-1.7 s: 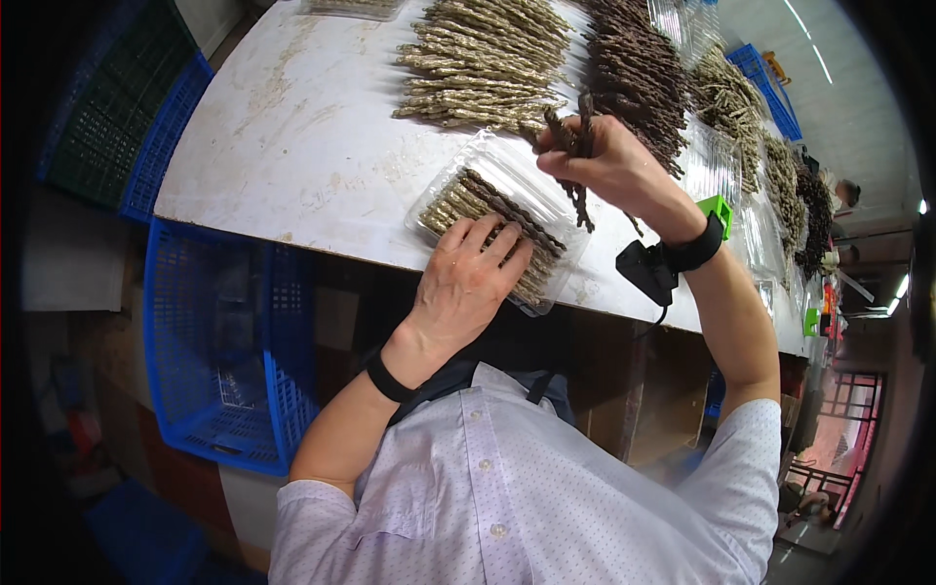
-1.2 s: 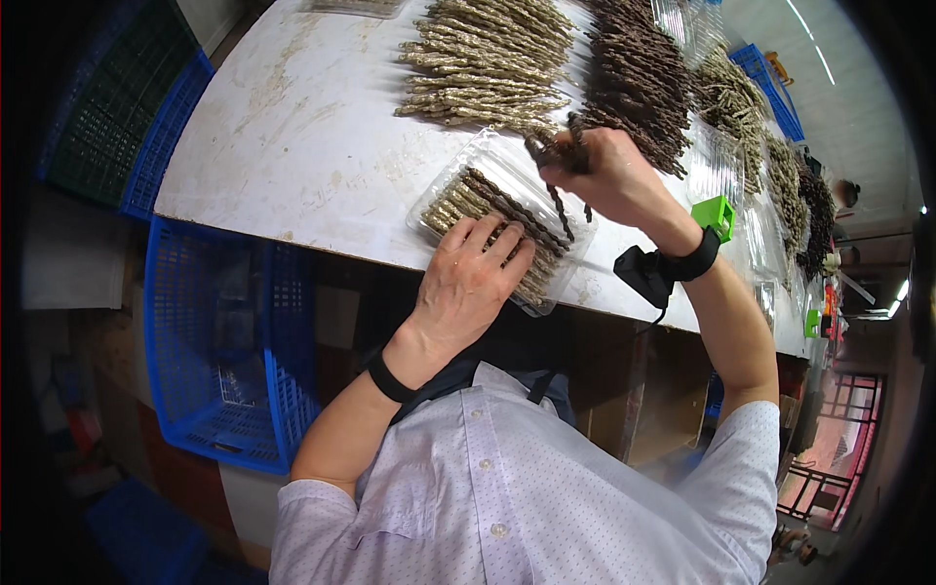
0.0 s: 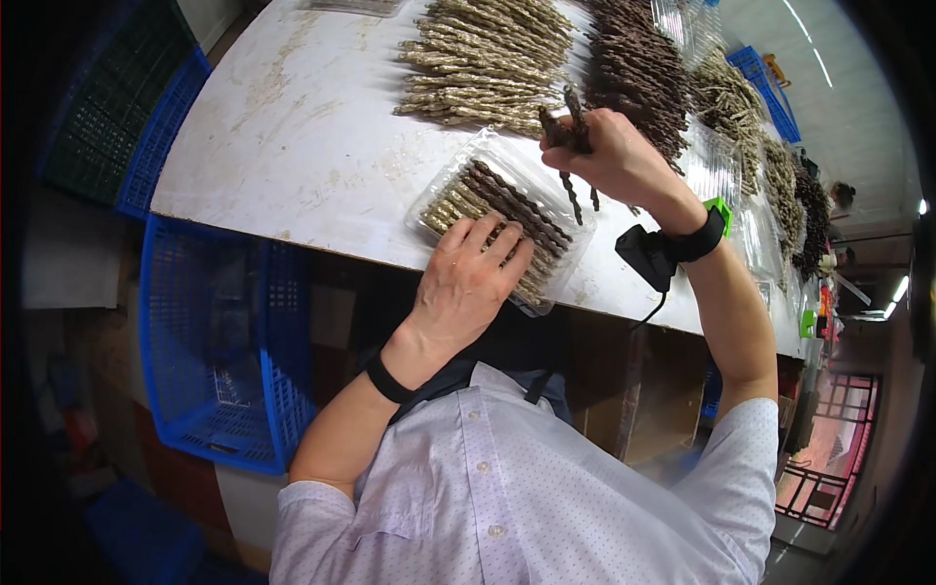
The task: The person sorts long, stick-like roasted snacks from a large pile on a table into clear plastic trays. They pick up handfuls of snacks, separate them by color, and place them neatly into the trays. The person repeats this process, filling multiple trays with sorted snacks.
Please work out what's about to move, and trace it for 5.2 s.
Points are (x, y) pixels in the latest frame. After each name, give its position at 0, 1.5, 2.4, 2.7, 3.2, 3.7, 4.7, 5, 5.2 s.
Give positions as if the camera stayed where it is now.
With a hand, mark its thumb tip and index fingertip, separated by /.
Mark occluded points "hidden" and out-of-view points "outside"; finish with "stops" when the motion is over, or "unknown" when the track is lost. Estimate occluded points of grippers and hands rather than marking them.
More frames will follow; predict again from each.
clear plastic tray of light and dark sticks: (497, 224) (494, 224) (495, 223) (497, 222) (497, 222) (499, 221) (283, 166) (252, 133) (242, 136)
handful of dark brown twisted sticks: (572, 146) (573, 137) (545, 151) (556, 157) (562, 148) (540, 150) (567, 212) (605, 215) (592, 172)
left hand: (504, 268)/(525, 243) (502, 268)/(523, 243) (503, 268)/(523, 243) (503, 269)/(524, 244) (505, 269)/(523, 243) (507, 268)/(524, 245) (285, 221)/(282, 177) (229, 167)/(239, 138) (218, 168)/(219, 136)
right hand: (550, 158)/(558, 150) (551, 147)/(589, 152) (511, 151)/(536, 145) (511, 154)/(535, 145) (518, 136)/(552, 126) (502, 166)/(517, 136) (587, 222)/(586, 218) (626, 225)/(631, 221) (634, 185)/(638, 176)

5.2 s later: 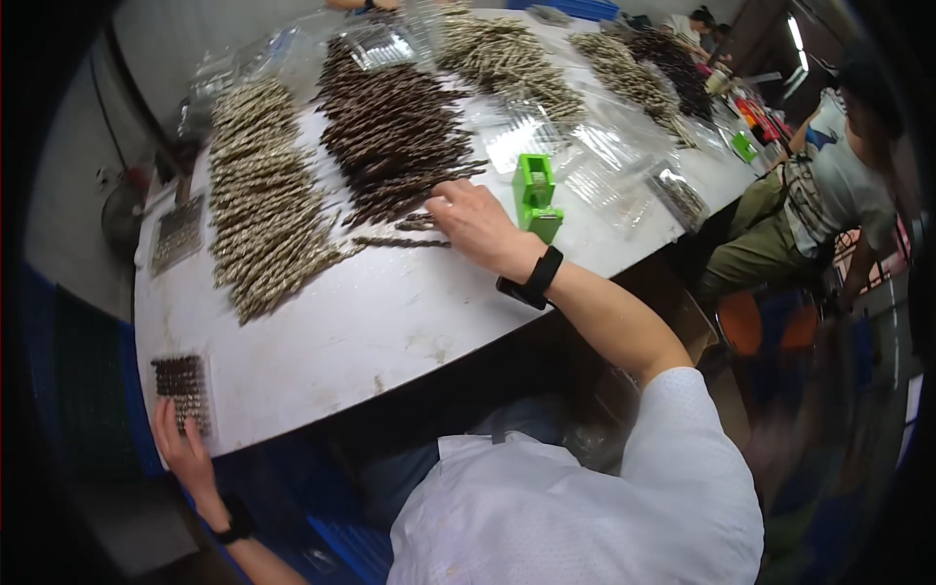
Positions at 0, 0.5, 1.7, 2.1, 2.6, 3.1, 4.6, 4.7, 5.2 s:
handful of dark brown twisted sticks: (427, 224) (453, 221) hidden hidden hidden hidden hidden hidden hidden
clear ribbed plastic tray: (607, 187) (615, 179) (311, 374) (307, 373) (309, 368) (312, 364) (301, 363) stops
handful of light beige twisted sticks: hidden hidden (291, 265) (294, 263) (300, 149) (397, 210) (312, 354) (315, 353) (317, 347)
left hand: (183, 422)/(169, 403) (256, 430)/(242, 415) (356, 420)/(349, 406) (354, 414)/(347, 399) (352, 407)/(344, 396) (359, 415)/(342, 395) (350, 388)/(341, 383) stops
right hand: (442, 219)/(438, 210) (621, 192)/(628, 186) (303, 271)/(281, 250) (306, 270)/(300, 256) (279, 163)/(290, 155) (373, 216)/(375, 200) (317, 372)/(321, 353) (318, 369)/(322, 350) (320, 362)/(325, 339)

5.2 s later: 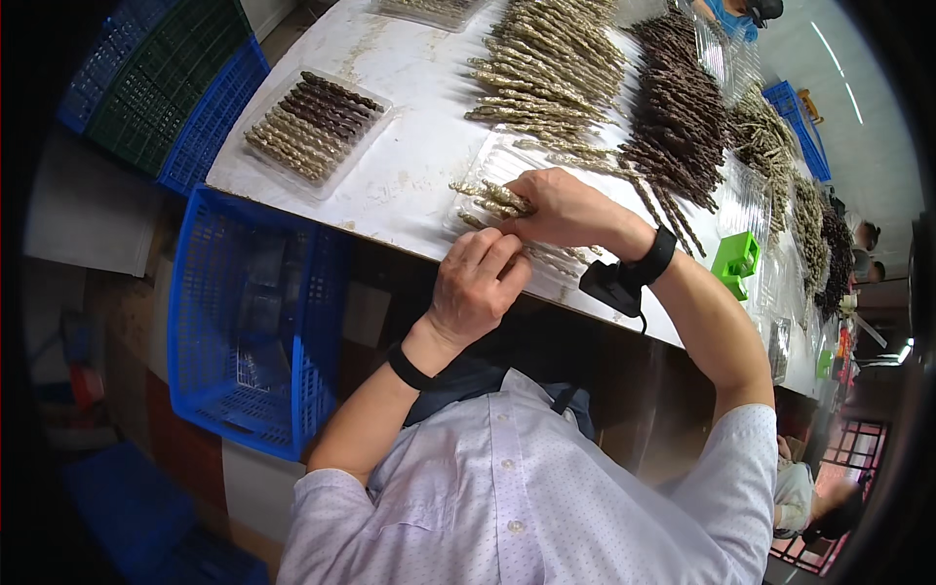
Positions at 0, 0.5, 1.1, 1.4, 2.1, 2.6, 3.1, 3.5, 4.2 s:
handful of light beige twisted sticks: (515, 209) (535, 195) (589, 167) (554, 189) (519, 208) (548, 162) (531, 201) (562, 173) (617, 150)
right hand: (507, 224)/(525, 209) (513, 223)/(532, 209) (549, 190)/(570, 179) (526, 212)/(545, 199) (510, 225)/(541, 218) (520, 186)/(548, 183) (518, 226)/(546, 215) (532, 194)/(541, 183) (602, 131)/(592, 143)

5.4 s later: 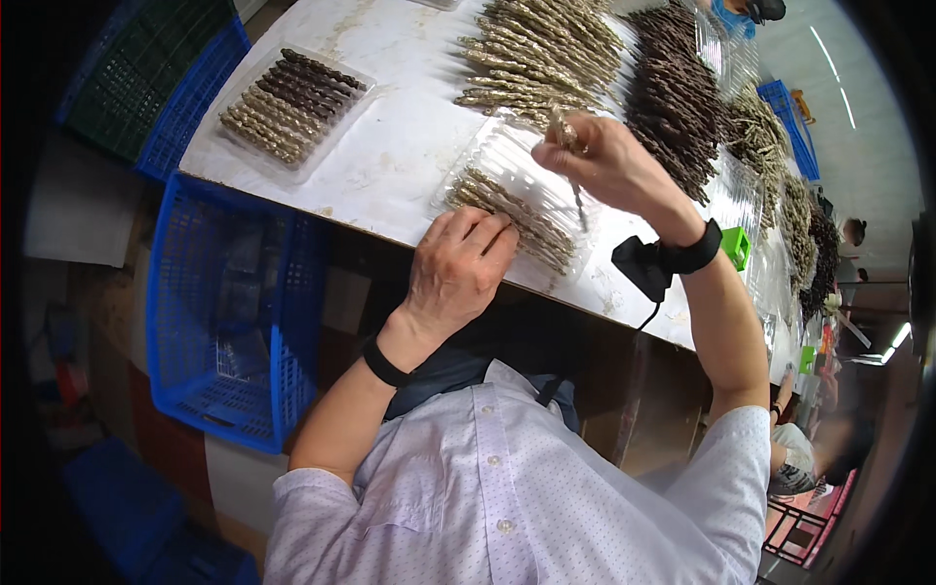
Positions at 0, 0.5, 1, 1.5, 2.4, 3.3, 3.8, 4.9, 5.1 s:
handful of light beige twisted sticks: (567, 149) (549, 176) (531, 177) (540, 241) (512, 224) hidden hidden hidden hidden
few light beige twisted sticks: hidden hidden hidden hidden (588, 146) (585, 137) (557, 177) hidden hidden
right hand: (531, 154)/(575, 168) (515, 192)/(562, 184) (512, 194)/(540, 183) (541, 247)/(553, 230) (523, 234)/(517, 225) (589, 145)/(592, 136) (563, 198)/(578, 191) (636, 86)/(637, 75) (652, 178)/(668, 176)

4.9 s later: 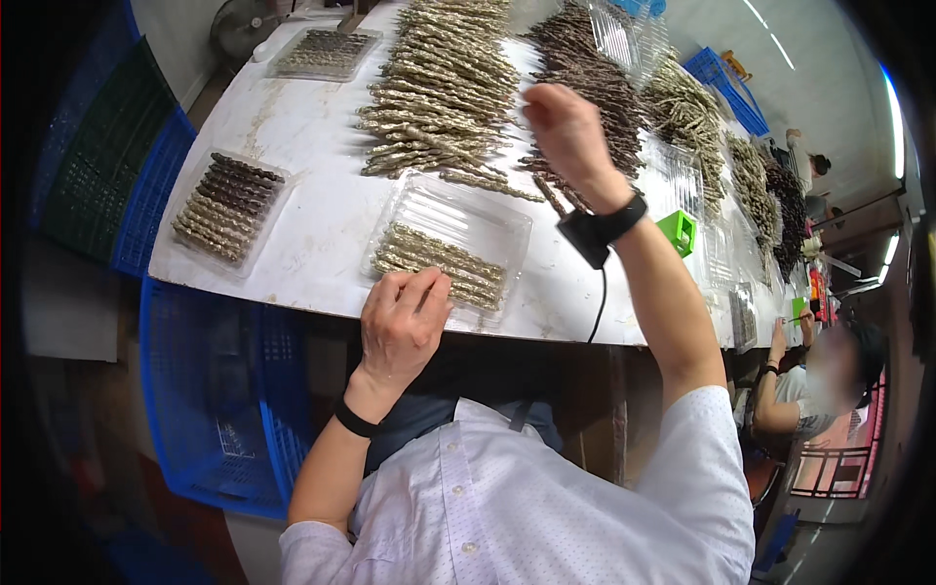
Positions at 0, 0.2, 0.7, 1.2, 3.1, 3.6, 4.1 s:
handful of dark brown twisted sticks: hidden hidden (581, 206) (570, 199) (586, 187) (553, 207) (535, 205)
left hand: (444, 303)/(446, 279) (445, 309)/(443, 281) (444, 308)/(440, 280) (438, 308)/(437, 282) (439, 306)/(438, 280) (511, 304)/(498, 270) (519, 287)/(512, 260)
right hand: (527, 107)/(524, 95) (571, 189)/(588, 183) (578, 218)/(585, 180) (577, 219)/(579, 192) (561, 187)/(573, 189) (516, 209)/(534, 216) (488, 212)/(512, 213)

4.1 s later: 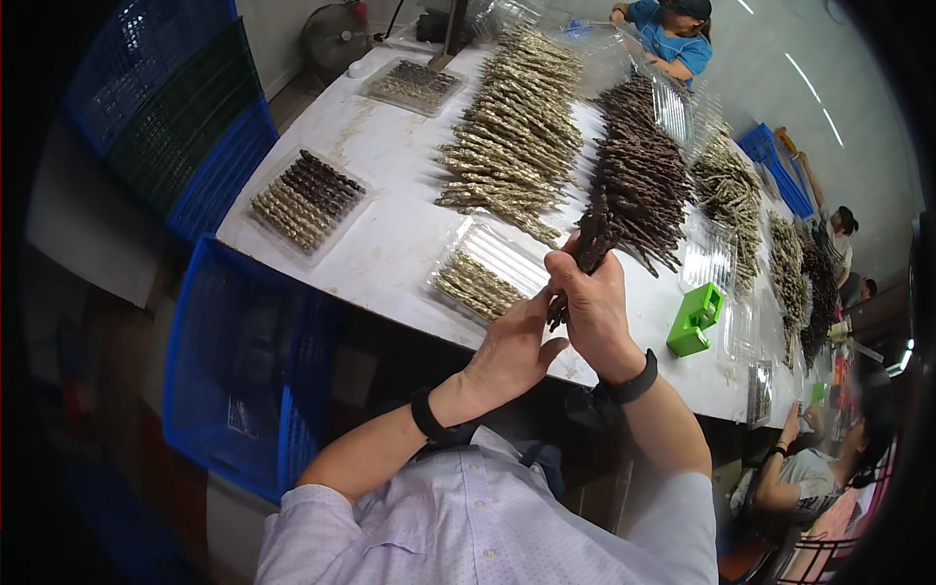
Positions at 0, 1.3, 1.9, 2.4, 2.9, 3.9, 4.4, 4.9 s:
handful of dark brown twisted sticks: (584, 256) (600, 278) (470, 343) (455, 355) (460, 350) (552, 319) (599, 271) (538, 253)
left hand: (557, 327)/(556, 302) (553, 317)/(559, 314) (351, 124)/(361, 124) (529, 131)/(532, 111) (445, 116)/(455, 122) (529, 372)/(521, 372) (486, 338)/(494, 312) (511, 360)/(520, 319)
right hand: (544, 254)/(563, 259) (616, 242)/(611, 226) (435, 410)/(428, 309) (399, 399)/(402, 344) (440, 367)/(433, 355) (532, 327)/(536, 327) (577, 280)/(592, 275) (532, 261)/(535, 241)

